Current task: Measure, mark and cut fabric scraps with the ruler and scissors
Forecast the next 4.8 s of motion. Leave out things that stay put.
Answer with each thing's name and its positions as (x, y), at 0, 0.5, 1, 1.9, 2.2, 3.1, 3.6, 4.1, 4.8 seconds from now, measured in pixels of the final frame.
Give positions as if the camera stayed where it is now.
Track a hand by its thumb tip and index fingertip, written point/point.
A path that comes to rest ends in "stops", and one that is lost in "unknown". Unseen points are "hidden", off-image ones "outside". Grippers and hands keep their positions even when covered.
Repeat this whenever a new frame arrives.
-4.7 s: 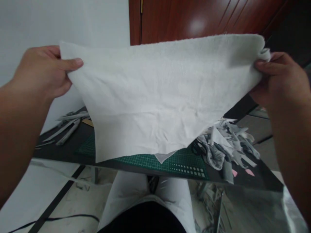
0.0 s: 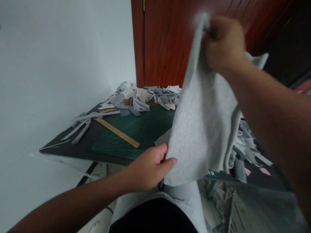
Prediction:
large light gray fabric piece: (207, 120) (150, 135) (156, 134) (162, 96) (155, 131) (148, 125) (150, 124) (154, 132) (154, 133)
small gray fabric scrap: (164, 138) (164, 138) (164, 138) (164, 138) (164, 138) (191, 137) hidden hidden hidden
wooden ruler: (117, 131) (117, 131) (117, 131) (117, 131) (117, 131) (117, 131) (117, 131) (117, 131) (106, 140)
left hand: (179, 162)/(178, 162) (168, 157)/(167, 165) (143, 147)/(149, 139) (127, 85)/(124, 84) (125, 136)/(129, 134) (152, 126)/(150, 128) (156, 137)/(160, 132) (148, 147)/(159, 141) (102, 132)/(107, 133)
right hand: (200, 34)/(201, 36) (154, 161)/(155, 152) (185, 144)/(180, 141) (205, 100)/(202, 97) (178, 157)/(180, 146) (176, 166)/(177, 155) unknown

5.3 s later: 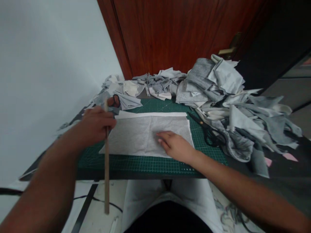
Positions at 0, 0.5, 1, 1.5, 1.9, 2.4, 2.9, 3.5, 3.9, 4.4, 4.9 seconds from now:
large light gray fabric piece: (148, 134) (148, 134) (148, 135) (148, 135) (148, 136) (147, 134) (146, 133) (146, 131) (146, 132) (149, 136) (152, 141)
wooden ruler: (107, 155) (153, 142) (152, 146) (152, 146) (152, 146) (152, 146) (152, 146) (152, 146) (152, 146) (152, 146) (157, 162)
left hand: (111, 128)/(110, 132) (150, 123)/(156, 116) (149, 118)/(153, 113) (146, 117)/(148, 110) (146, 118)/(147, 116) (145, 118)/(147, 116) (145, 115)/(143, 112) (141, 112)/(144, 109) (144, 114)/(145, 114) (144, 120)/(144, 112) (160, 125)/(162, 117)
right hand: (159, 141)/(155, 135) (157, 135)/(159, 123) (162, 118)/(161, 115) (161, 117)/(162, 111) (160, 119)/(160, 117) (161, 123)/(161, 120) (161, 117)/(162, 115) (164, 108)/(168, 107) (160, 111)/(160, 110) (159, 118)/(159, 110) (161, 119)/(161, 111)

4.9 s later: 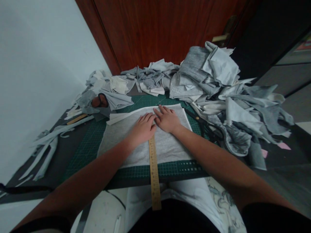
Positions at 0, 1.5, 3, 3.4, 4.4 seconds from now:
large light gray fabric piece: (147, 142) (143, 135) stops
wooden ruler: (154, 165) (152, 142) (171, 138) stops
pink tailor's chalk: (264, 153) (264, 153) (264, 153) (264, 153) (209, 149)
left hand: (154, 124)/(156, 116) (151, 142)/(152, 125) (171, 145)/(172, 131) (175, 149)/(173, 131) (176, 149)/(173, 130)
right hand: (155, 117)/(154, 109) (148, 158)/(150, 135) (172, 164)/(173, 140) (188, 159)/(187, 142) (212, 152)/(209, 147)

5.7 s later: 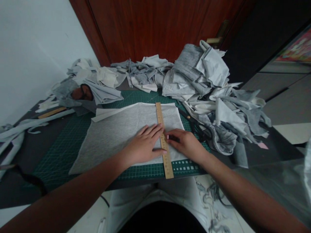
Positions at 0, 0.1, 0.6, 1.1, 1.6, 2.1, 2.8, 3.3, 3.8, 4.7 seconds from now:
pink tailor's chalk: (168, 137) (168, 135) (164, 124) (162, 111) (162, 102) (166, 112) (164, 121) (165, 131) (168, 151) (183, 162)
right hand: (168, 141)/(164, 137) (167, 138)/(164, 134) (165, 127)/(162, 124) (163, 114)/(160, 110) (162, 104)/(159, 101) (165, 111)/(164, 111) (164, 121)/(161, 120) (167, 133)/(163, 131) (170, 154)/(166, 152) (194, 168)/(187, 163)

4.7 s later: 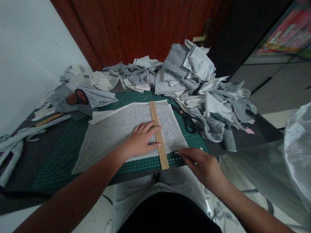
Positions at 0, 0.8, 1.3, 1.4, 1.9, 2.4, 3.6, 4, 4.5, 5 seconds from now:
wooden ruler: (158, 133) (138, 131) stops
pink tailor's chalk: (177, 153) (252, 131) (244, 131) stops
black scissors: (188, 119) (188, 119) (188, 119) (188, 119) (189, 117) (192, 117) (203, 210) (194, 200) (218, 181) (199, 207)
left hand: (159, 144)/(161, 128) (142, 144)/(145, 135) (154, 159)/(155, 151) (153, 159)/(155, 152) (154, 157)/(156, 153) (156, 156)/(156, 154) (157, 156)/(156, 155) (159, 155)/(159, 154) (157, 149)/(157, 150) (159, 153)/(159, 154)
right hand: (187, 156)/(180, 152) (246, 129)/(248, 128) (203, 129)/(206, 128) (203, 126)/(204, 121) (196, 127)/(197, 124) (193, 126)/(201, 131) outside (193, 219)/(191, 228) (219, 192)/(214, 200) outside

